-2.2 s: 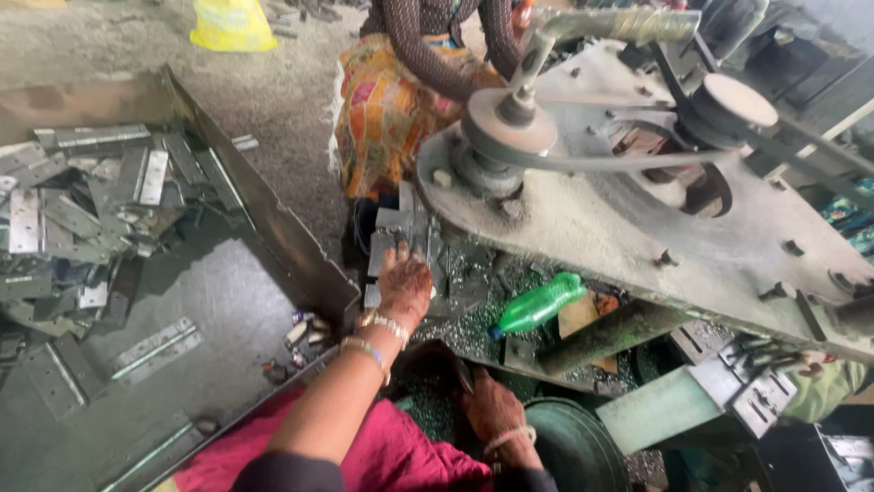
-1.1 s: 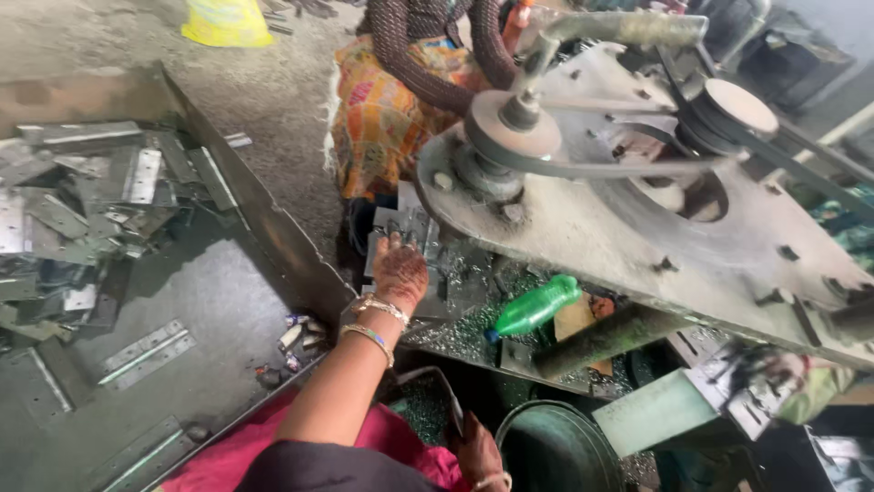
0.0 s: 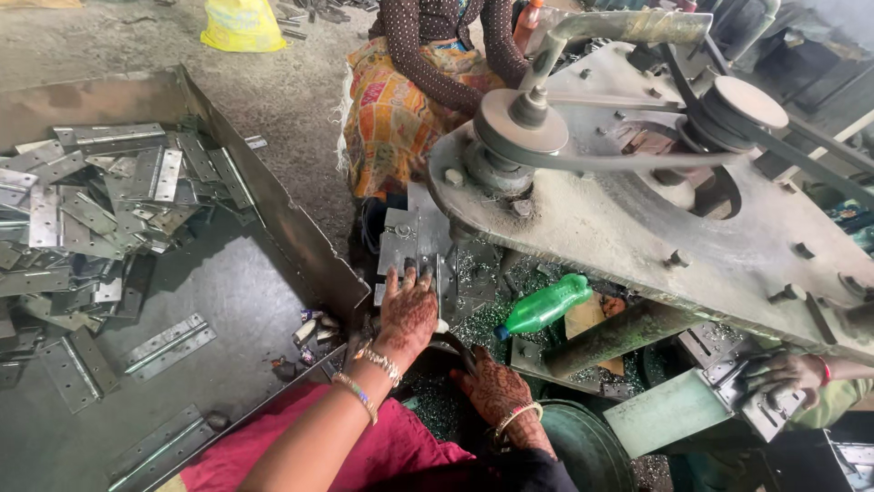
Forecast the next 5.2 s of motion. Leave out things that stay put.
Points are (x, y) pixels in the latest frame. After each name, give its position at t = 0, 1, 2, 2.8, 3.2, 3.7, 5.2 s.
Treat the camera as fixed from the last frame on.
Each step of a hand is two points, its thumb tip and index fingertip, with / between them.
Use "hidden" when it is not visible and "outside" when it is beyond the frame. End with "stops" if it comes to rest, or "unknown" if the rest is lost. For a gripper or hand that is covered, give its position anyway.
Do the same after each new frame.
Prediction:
bent metal lever handle: (463, 355) (472, 369) (474, 363) (476, 366) (466, 383) (467, 393) (471, 387)
steel hinge: (429, 277) (429, 244) (428, 232) (428, 232) (428, 232) (428, 232) hidden
steel hinge: (157, 448) (157, 448) (157, 448) (179, 400) (431, 286) (430, 279) (431, 248)
left hand: (433, 316)/(429, 292) (434, 280)/(430, 273) (306, 346)/(306, 319) (164, 401)/(164, 387) (428, 289)/(431, 270) (430, 313)/(429, 295) (431, 275)/(426, 261)
right hand: (459, 376)/(480, 359) (484, 407)/(488, 381) (484, 391)/(498, 360) (473, 390)/(492, 364) (463, 409)/(481, 384) (466, 418)/(482, 400) (476, 426)/(487, 401)

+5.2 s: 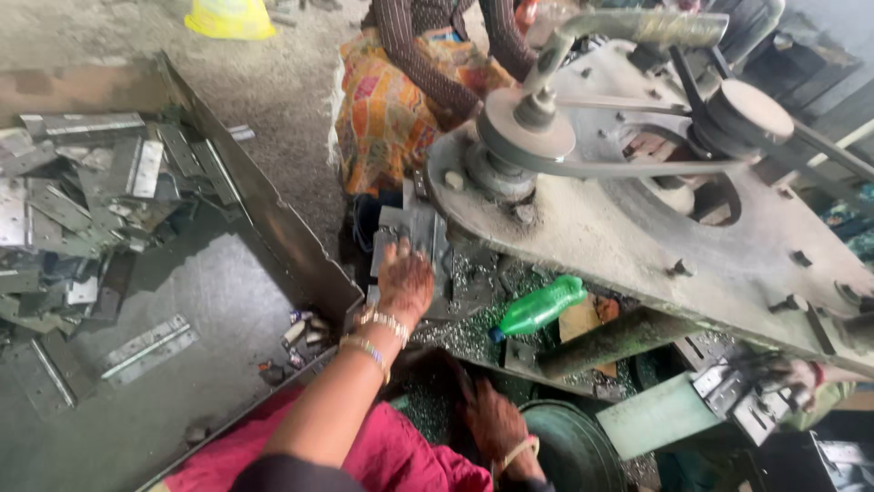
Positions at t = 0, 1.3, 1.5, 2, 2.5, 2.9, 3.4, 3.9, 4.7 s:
bent metal lever handle: (462, 380) (459, 368) (457, 363) (460, 381) (456, 395) (456, 393) (457, 390) (459, 375) (450, 388)
steel hinge: (423, 239) (424, 299) (420, 272) (418, 262) (421, 244) (423, 243) (423, 228) stops
steel hinge: (148, 351) (148, 351) (148, 351) (148, 351) (148, 351) (148, 351) (148, 351) (123, 350) (406, 294)
left hand: (423, 268)/(419, 253) (428, 341)/(424, 291) (420, 305)/(418, 286) (426, 305)/(414, 285) (424, 280)/(422, 258) (423, 289)/(425, 269) (426, 272)/(423, 264) (140, 369)/(109, 332) (387, 306)/(387, 276)
right hand: (466, 419)/(477, 395) (450, 385)/(468, 362) (455, 386)/(470, 367) (468, 415)/(478, 385) (463, 416)/(477, 389) (461, 417)/(476, 391) (466, 424)/(486, 401) (467, 385)/(486, 368) (454, 427)/(469, 396)

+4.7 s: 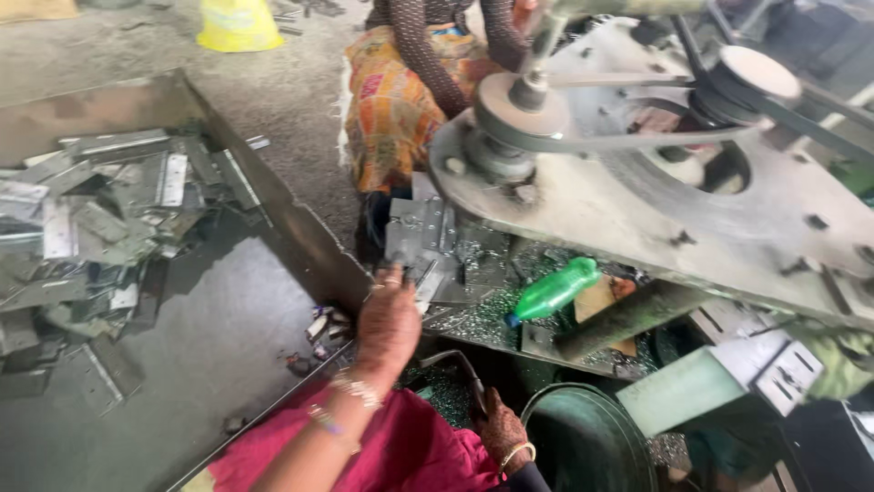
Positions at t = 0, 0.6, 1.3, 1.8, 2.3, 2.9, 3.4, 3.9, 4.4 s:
bent metal lever handle: (474, 383) (486, 362) (482, 376) (483, 382) (485, 384) (481, 370) (483, 358) (486, 364) (482, 388)
steel hinge: (426, 280) (443, 263) (442, 236) (444, 231) (444, 229) (443, 278) (447, 264) (443, 273) (440, 253)
left hand: (409, 298)/(409, 269) (456, 301)/(449, 281) (456, 275)/(446, 257) (449, 274)/(448, 255) (448, 265)/(442, 250) (473, 273)/(471, 273) (446, 304)/(442, 283) (447, 299)/(439, 283) (447, 286)/(443, 272)
right hand: (479, 421)/(493, 391) (487, 396)/(503, 366) (489, 407)/(498, 384) (483, 411)/(499, 392) (485, 418)/(500, 396) (476, 388)/(493, 367) (482, 387)/(497, 372) (483, 391)/(503, 373) (487, 410)/(500, 386)

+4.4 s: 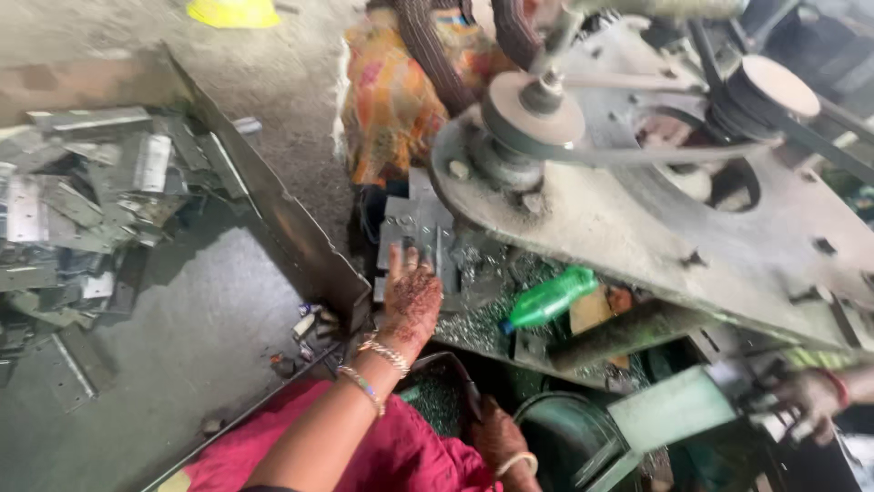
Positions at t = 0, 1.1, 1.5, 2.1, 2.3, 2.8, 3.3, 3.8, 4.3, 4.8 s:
bent metal lever handle: (468, 390) (469, 347) (467, 357) (462, 378) (471, 372) (471, 359) (436, 355) (461, 364) (481, 371) (471, 385)
steel hinge: (429, 251) (435, 227) (435, 227) (435, 227) (435, 227) (435, 227) (435, 227) (435, 227) (435, 227) hidden
steel hinge: (71, 366) (71, 366) (49, 367) (418, 281) (453, 279) (445, 276) (417, 310) (447, 347) (446, 276) (441, 260)
left hand: (436, 286)/(432, 272) (178, 324)/(153, 324) (101, 361)/(75, 367) (407, 304)/(418, 290) (458, 314)/(459, 293) (456, 328)/(449, 279) (432, 316)/(422, 308) (443, 320)/(426, 325) (444, 296)/(438, 280) (442, 300)/(437, 278)
right hand: (473, 412)/(487, 387) (482, 389)/(490, 366) unknown

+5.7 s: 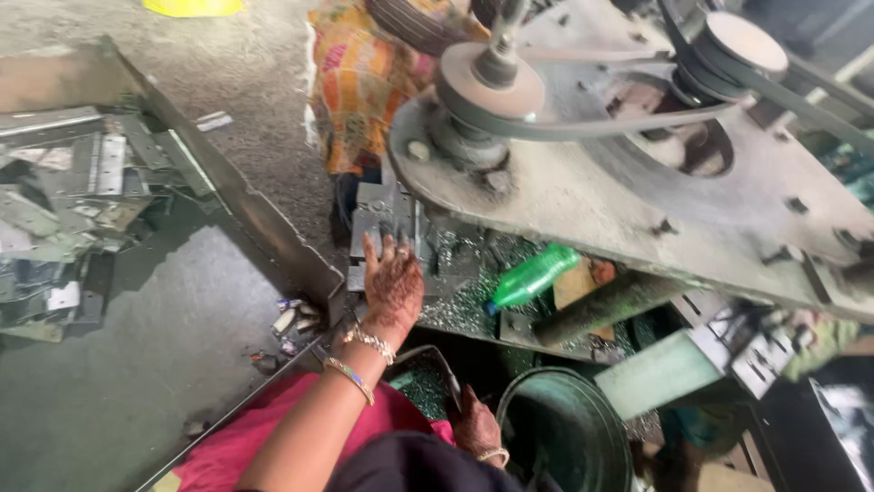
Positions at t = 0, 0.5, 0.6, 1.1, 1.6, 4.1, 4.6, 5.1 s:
bent metal lever handle: (449, 379) (452, 379) (452, 371) (460, 346) (444, 333) hidden (463, 331) (451, 358)
steel hinge: (407, 232) (411, 228) (409, 230) (407, 274) (407, 260) (421, 219) stops
steel hinge: hidden hidden hidden hidden hidden hidden (179, 313) (324, 256)
bunch of steel hinges: (98, 165) (98, 165) (98, 165) (98, 165) (98, 165) (75, 155) (198, 305) (198, 305)
left hand: (414, 263)/(412, 246) (408, 258)/(404, 240) (409, 263)/(404, 240) (450, 267)/(450, 258) (414, 304)/(408, 269) (159, 210)/(130, 174) (170, 312)/(162, 304) (305, 289)/(304, 274)
right hand: (451, 394)/(467, 378) (452, 410)/(470, 390) (455, 405)/(471, 378) (459, 361)/(467, 330) (448, 352)/(465, 325) unknown

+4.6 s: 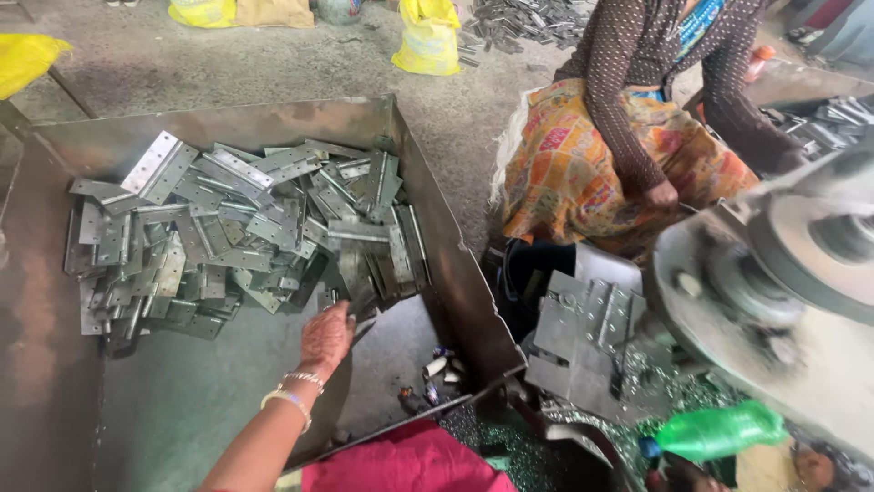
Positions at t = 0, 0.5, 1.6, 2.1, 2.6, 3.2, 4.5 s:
bent metal lever handle: (610, 451) outside (589, 489) outside outside outside outside
steel hinge: (355, 323) (512, 329) (590, 340) (594, 338) (590, 326) (602, 324) (596, 367)
left hand: (349, 319)/(345, 310) (487, 356)/(486, 340) (586, 388)/(582, 365) (579, 386)/(572, 373) (583, 369)/(584, 349) (596, 364)/(588, 338) (589, 408)/(587, 369)
right hand: (638, 469)/(653, 453) outside outside outside outside outside outside

